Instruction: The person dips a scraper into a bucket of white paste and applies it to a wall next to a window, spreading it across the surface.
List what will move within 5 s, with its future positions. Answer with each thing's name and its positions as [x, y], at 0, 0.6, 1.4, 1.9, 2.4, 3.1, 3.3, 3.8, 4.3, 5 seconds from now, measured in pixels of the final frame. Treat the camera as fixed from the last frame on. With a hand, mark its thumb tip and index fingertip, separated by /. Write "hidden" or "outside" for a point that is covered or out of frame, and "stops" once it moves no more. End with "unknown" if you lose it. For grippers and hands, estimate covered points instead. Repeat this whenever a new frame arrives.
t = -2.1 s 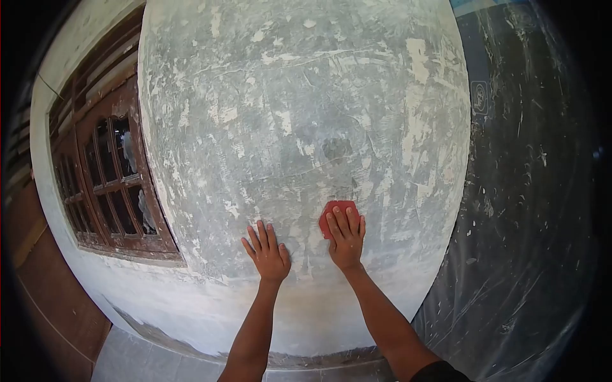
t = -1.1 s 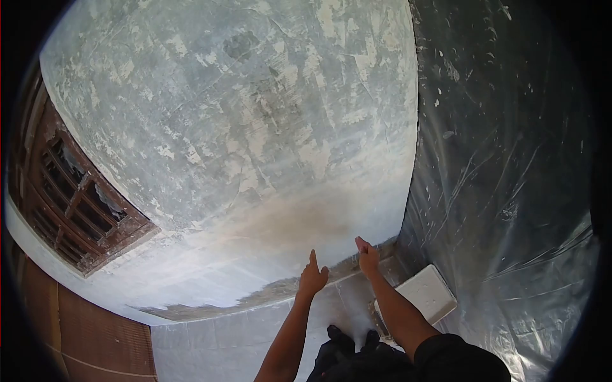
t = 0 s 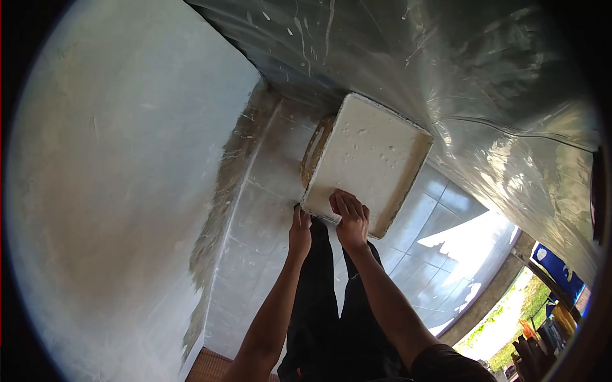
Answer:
red hexagonal plastic scraper: [343, 203] [338, 210] [347, 209] [336, 208] [333, 221] [351, 213] [355, 205] [343, 206] [349, 205] [342, 209]
right hand: [344, 215]/[338, 196] [340, 222]/[335, 203] [347, 220]/[343, 201] [337, 221]/[333, 202] [335, 233]/[329, 215] [351, 225]/[349, 206] [353, 216]/[352, 197] [344, 215]/[340, 198] [347, 216]/[344, 198] [344, 219]/[340, 200]

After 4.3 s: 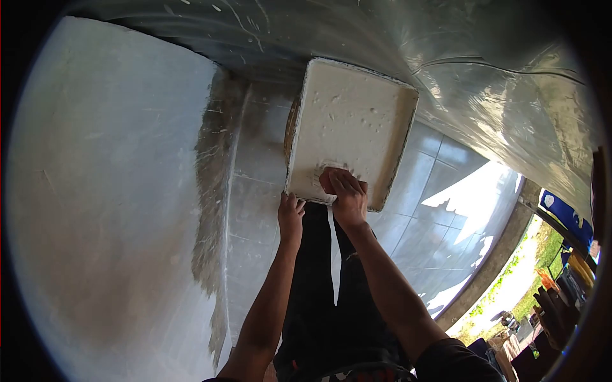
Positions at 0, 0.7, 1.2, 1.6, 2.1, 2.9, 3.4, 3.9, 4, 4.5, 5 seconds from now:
red hexagonal plastic scraper: [337, 181] [330, 188] [362, 184] [361, 195] [360, 204] [367, 202] [366, 194] [373, 194] [382, 193] [355, 247] hidden
left hand: [289, 192]/[290, 188] [290, 190]/[290, 188] [290, 189]/[288, 188] [291, 190]/[287, 188] [291, 190]/[285, 189] [293, 192]/[283, 191] [296, 194]/[282, 194] [298, 199]/[280, 196] [297, 203]/[275, 199] [239, 297]/[197, 268] unknown
right hand: [338, 194]/[330, 175] [334, 198]/[326, 178] [363, 189]/[362, 180] [361, 202]/[356, 187] [363, 211]/[353, 196] [369, 207]/[355, 199] [365, 195]/[355, 190] [377, 197]/[372, 191] [385, 196]/[375, 187] [370, 265]/[332, 210] unknown

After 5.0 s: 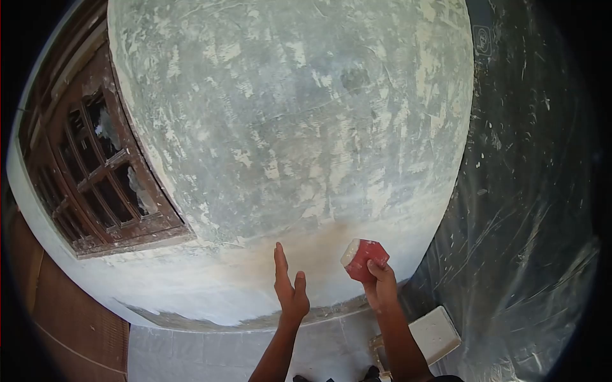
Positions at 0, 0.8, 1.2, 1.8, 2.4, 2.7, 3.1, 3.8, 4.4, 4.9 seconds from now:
red hexagonal plastic scraper: [365, 260] [127, 120] [135, 82] [132, 86] [132, 79] [135, 77] [138, 75] [135, 79] [147, 70] [157, 67]
left hand: [301, 272]/[278, 247] [152, 172]/[135, 155] [162, 156]/[143, 132] [166, 152]/[154, 129] [167, 152]/[159, 129] [167, 152]/[160, 130] [167, 154]/[161, 131] stops
right hand: [369, 261]/[366, 252] [140, 123]/[116, 111] [150, 82]/[124, 86] [145, 89]/[121, 91] [149, 77]/[121, 84] [153, 74]/[122, 82] [158, 72]/[126, 80] [155, 76]/[122, 82] [166, 69]/[134, 72] [175, 68]/[143, 69]

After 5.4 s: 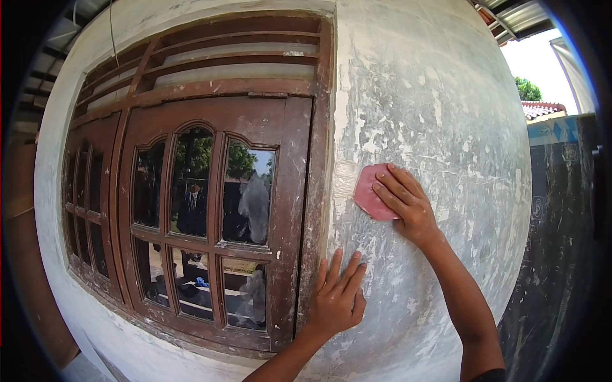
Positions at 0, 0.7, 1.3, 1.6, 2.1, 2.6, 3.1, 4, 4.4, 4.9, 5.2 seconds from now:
red hexagonal plastic scraper: [381, 192] [384, 199] [391, 195] [368, 181] [391, 186] [406, 204] [390, 186] [369, 174] [402, 190] [405, 198] [367, 187]
left hand: [356, 292]/[363, 266] [354, 292]/[363, 268] [355, 292]/[362, 268] [355, 292]/[362, 269] [355, 292]/[363, 270] [355, 297]/[363, 277] [351, 300]/[361, 281] stops
right hand: [394, 205]/[375, 185] [394, 212]/[377, 192] [401, 207]/[386, 186] [387, 195]/[362, 172] [405, 197]/[388, 175] [415, 216]/[403, 194] [404, 205]/[385, 178] [389, 186]/[365, 162] [413, 201]/[397, 181] [413, 210]/[399, 191] [387, 203]/[362, 179]

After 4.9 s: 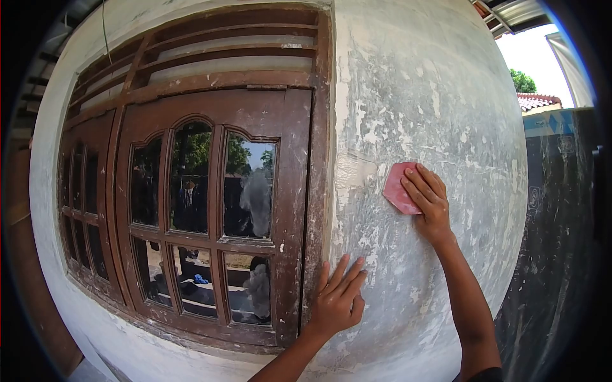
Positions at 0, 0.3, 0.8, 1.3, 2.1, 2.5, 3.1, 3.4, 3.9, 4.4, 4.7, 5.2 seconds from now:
red hexagonal plastic scraper: [406, 188] [370, 178] [395, 198] [393, 210] [366, 170] [420, 185] [408, 195] [361, 167] [371, 211] [374, 249] [375, 180] [395, 238]
left hand: [353, 293]/[364, 274] [354, 293]/[364, 274] [354, 294]/[364, 275] [353, 298]/[364, 279] [352, 299]/[363, 280] [353, 298]/[364, 280] [353, 299]/[363, 282] [351, 301]/[362, 284] [344, 311]/[355, 291] [344, 315]/[354, 298] stops
right hand: [414, 200]/[401, 181] [389, 193]/[365, 169] [407, 213]/[392, 189] [399, 225]/[386, 201] [387, 185]/[364, 162] [428, 200]/[419, 175] [414, 210]/[400, 187] [380, 187]/[360, 157] [379, 232]/[366, 200] [379, 266]/[367, 237] [385, 206]/[373, 166] [398, 256]/[394, 227]

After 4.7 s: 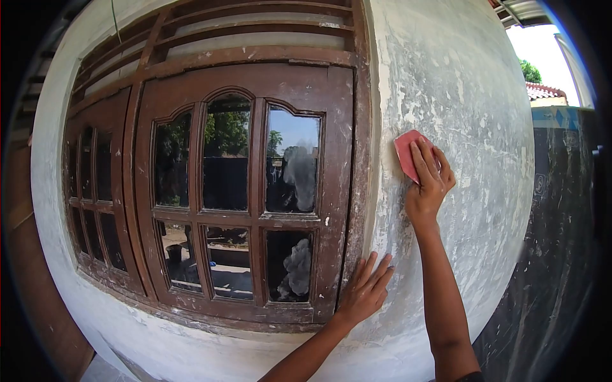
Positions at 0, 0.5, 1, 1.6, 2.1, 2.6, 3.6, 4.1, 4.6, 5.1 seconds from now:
red hexagonal plastic scraper: [415, 157] [430, 211] [415, 216] [402, 215] [393, 204] [406, 172] [408, 232] [398, 200] [389, 192] [383, 233]
left hand: [381, 285]/[391, 269] [381, 285]/[391, 270] [381, 286]/[392, 270] [379, 289]/[388, 275] [377, 290]/[388, 276] [378, 290]/[388, 277] [378, 290]/[387, 279] [377, 292]/[387, 279] [376, 296]/[386, 284] [379, 297]/[387, 285]
right hand: [422, 181]/[415, 144] [431, 228]/[430, 201] [420, 233]/[416, 204] [401, 237]/[399, 205] [393, 223]/[388, 194] [406, 194]/[403, 158] [404, 250]/[404, 222] [394, 221]/[393, 188] [383, 215]/[380, 180] [379, 253]/[376, 224]

